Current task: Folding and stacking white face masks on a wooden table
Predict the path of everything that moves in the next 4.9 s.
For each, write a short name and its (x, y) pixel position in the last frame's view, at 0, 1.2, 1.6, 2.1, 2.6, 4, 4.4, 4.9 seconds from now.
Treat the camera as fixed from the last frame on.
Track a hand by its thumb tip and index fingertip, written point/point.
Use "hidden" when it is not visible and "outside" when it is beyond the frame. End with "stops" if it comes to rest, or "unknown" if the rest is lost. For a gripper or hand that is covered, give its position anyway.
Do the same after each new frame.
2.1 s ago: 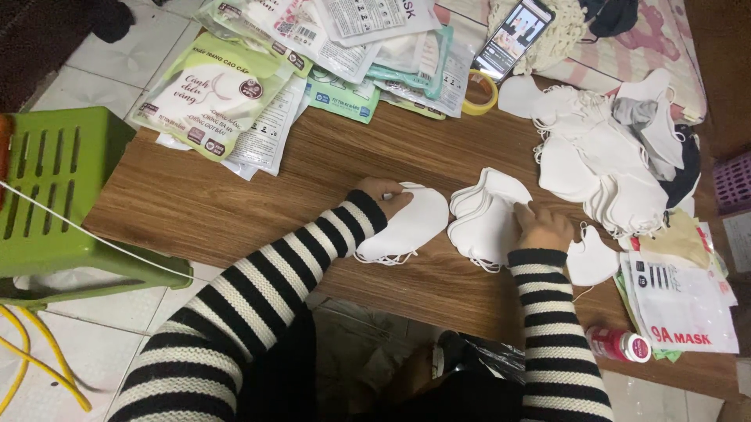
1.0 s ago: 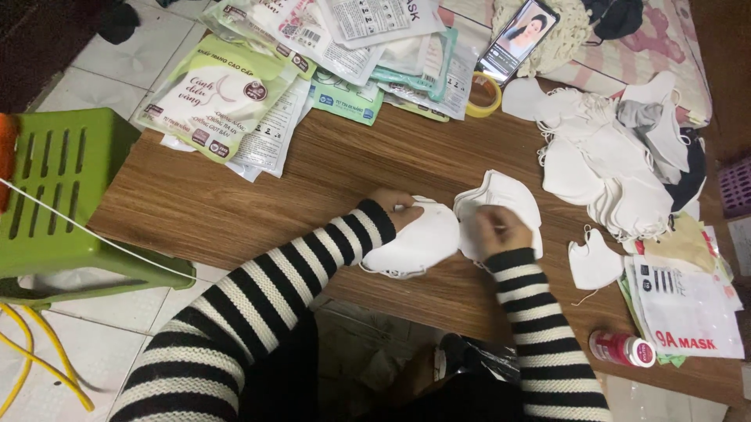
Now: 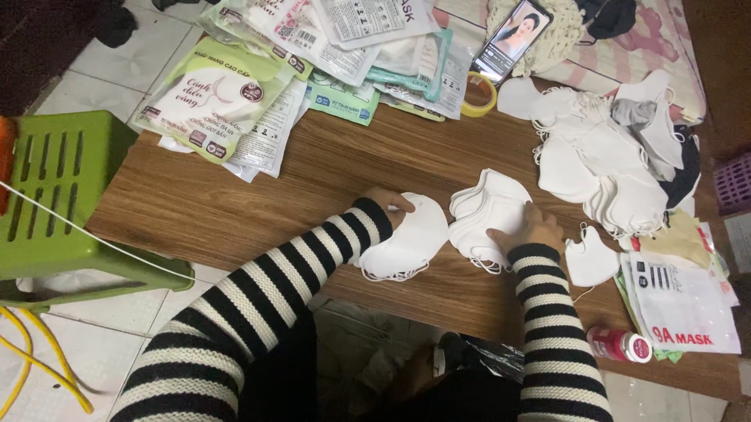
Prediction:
stack of white face masks: (408, 237) (403, 251) (409, 239) (407, 240) (406, 242) (409, 252) (416, 245) (415, 245)
white face mask: (490, 225) (418, 256) (410, 240) (408, 241) (408, 243) hidden hidden hidden
white face mask: hidden hidden (487, 232) (486, 231) (487, 232) (424, 252) (417, 245) (416, 245)
left hand: (403, 211)/(413, 211) (427, 228)/(420, 220) (414, 214)/(414, 212) (412, 214)/(411, 213) (410, 210)/(409, 207) (428, 216)/(432, 210) (425, 212)/(427, 208) (421, 211)/(424, 204)
right hand: (491, 229)/(528, 205) (428, 242)/(441, 229) (497, 220)/(518, 206) (490, 231)/(520, 210) (490, 231)/(523, 204) (437, 227)/(445, 223) (490, 212)/(498, 205) (492, 223)/(522, 202)

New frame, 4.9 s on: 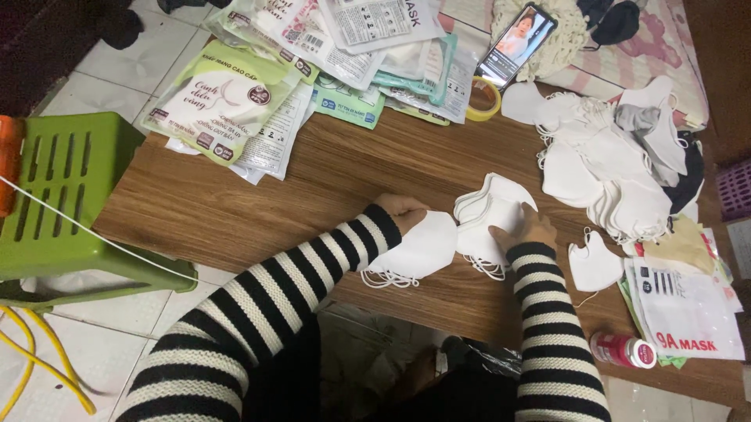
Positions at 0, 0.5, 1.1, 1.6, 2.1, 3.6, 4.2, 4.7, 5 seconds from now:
stack of white face masks: (415, 247) (415, 246) (413, 239) (404, 245) (416, 243) (401, 240) (414, 249) (415, 241) (415, 242)
white face mask: (490, 230) (490, 228) (515, 210) (431, 247) (417, 242) hidden hidden hidden hidden
white face mask: hidden hidden hidden hidden hidden (456, 249) (420, 249) (416, 241) (416, 242)
right hand: (493, 226)/(523, 204) (493, 225)/(523, 205) (560, 193)/(564, 192) (458, 216)/(462, 213) (473, 210)/(474, 207) (477, 213)/(480, 210) (438, 217)/(443, 218) (498, 219)/(521, 204) (494, 220)/(525, 203)

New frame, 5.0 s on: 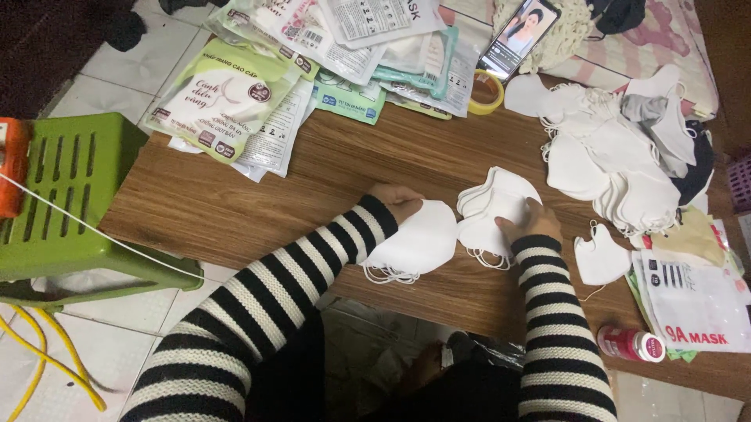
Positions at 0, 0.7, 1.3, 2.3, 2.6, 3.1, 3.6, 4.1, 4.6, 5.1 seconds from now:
white face mask: (489, 223) (491, 224) (489, 226) (438, 243) (422, 246) (415, 244) (422, 240) (420, 234) (419, 233) (406, 231)
white face mask: hidden hidden hidden hidden hidden hidden hidden (493, 222) (492, 220) (478, 221)
right hand: (497, 218)/(528, 200) (499, 218)/(531, 200) (505, 215)/(527, 201) (461, 211)/(467, 206) (444, 212)/(450, 209) (434, 214)/(452, 196) (462, 208)/(465, 205) (497, 223)/(527, 202) (503, 219)/(530, 205) (514, 203)/(522, 197)

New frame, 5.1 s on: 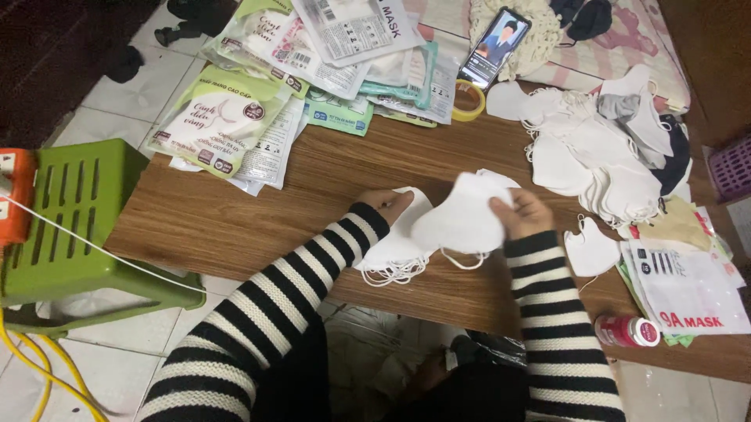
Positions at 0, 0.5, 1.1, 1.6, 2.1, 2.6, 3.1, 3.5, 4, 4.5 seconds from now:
stack of white face masks: (397, 232) (411, 227) (413, 215) (418, 204) (403, 191) (384, 199) (355, 239) (353, 237) (399, 202) (398, 207)
small pile of white face masks: hidden hidden (417, 244) (417, 244) (417, 244) (417, 244) (417, 244) (396, 235) (474, 234) hidden
white face mask: (464, 218) (413, 225) (410, 212) (413, 202) (397, 191) (379, 198) (351, 237) (351, 236) (399, 202) (398, 208)
left hand: (413, 197)/(406, 200) (407, 200)/(404, 201) (395, 190)/(389, 192) (397, 178)/(394, 180) (372, 168)/(371, 169) (342, 188)/(345, 191) (310, 235)/(308, 232) (315, 230)/(314, 228) (371, 180)/(375, 185) (380, 180)/(370, 183)
right hand: (495, 198)/(503, 192) (445, 206)/(450, 201) (491, 198)/(502, 188) (491, 210)/(508, 194) (486, 216)/(503, 202) (488, 219)/(504, 203) (447, 222)/(454, 213) (393, 250)/(406, 215) (489, 243)/(506, 213) (475, 216)/(504, 197)

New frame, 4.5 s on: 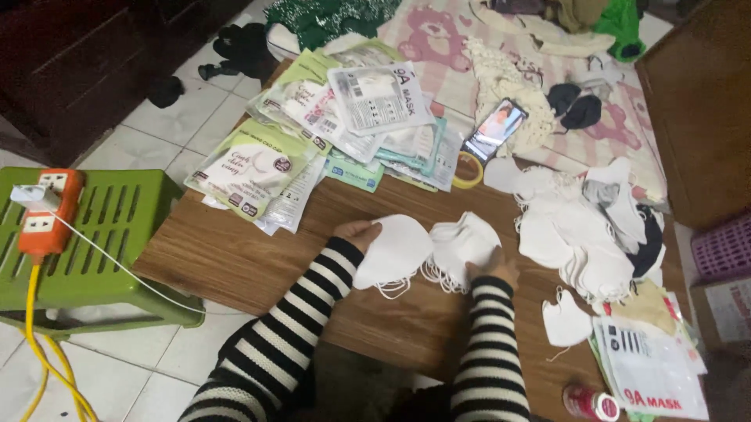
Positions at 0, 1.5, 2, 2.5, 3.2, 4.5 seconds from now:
stack of white face masks: (393, 251) (406, 270) (404, 248) (405, 247) (400, 243) (409, 251)
white face mask: (467, 252) (411, 274) (405, 250) (406, 248) (400, 244) hidden
white face mask: hidden hidden (462, 250) (464, 250) (440, 264) (410, 254)
left hand: (379, 226)/(370, 226) (408, 248)/(406, 248) (397, 233)/(396, 231) (397, 235)/(397, 232) (391, 231)/(389, 228) (400, 236)/(400, 235)
right hand: (466, 263)/(495, 248) (423, 248)/(427, 241) (470, 259)/(494, 245) (471, 259)/(497, 244) (469, 242)/(471, 238) (470, 257)/(495, 242)

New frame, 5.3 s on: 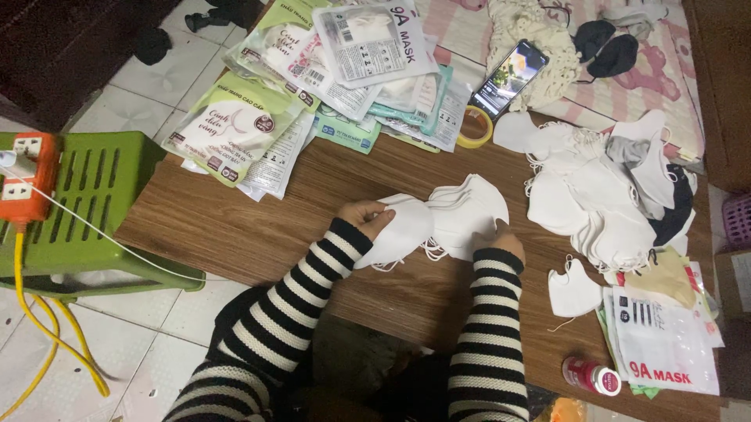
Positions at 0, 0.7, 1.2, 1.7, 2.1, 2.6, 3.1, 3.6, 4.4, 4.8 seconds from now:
white face mask: (467, 226) (466, 227) (464, 228) (462, 230) (462, 230) (460, 230) (460, 228) (416, 247) (400, 233) (401, 237)
right hand: (478, 235)/(499, 223) (466, 236)/(496, 224) (475, 234)/(493, 225) (484, 228)/(493, 222) (485, 228)/(496, 218) (464, 235)/(489, 222) (485, 221)/(493, 218) (437, 228)/(441, 222) (461, 223)/(471, 217) (462, 234)/(489, 217)

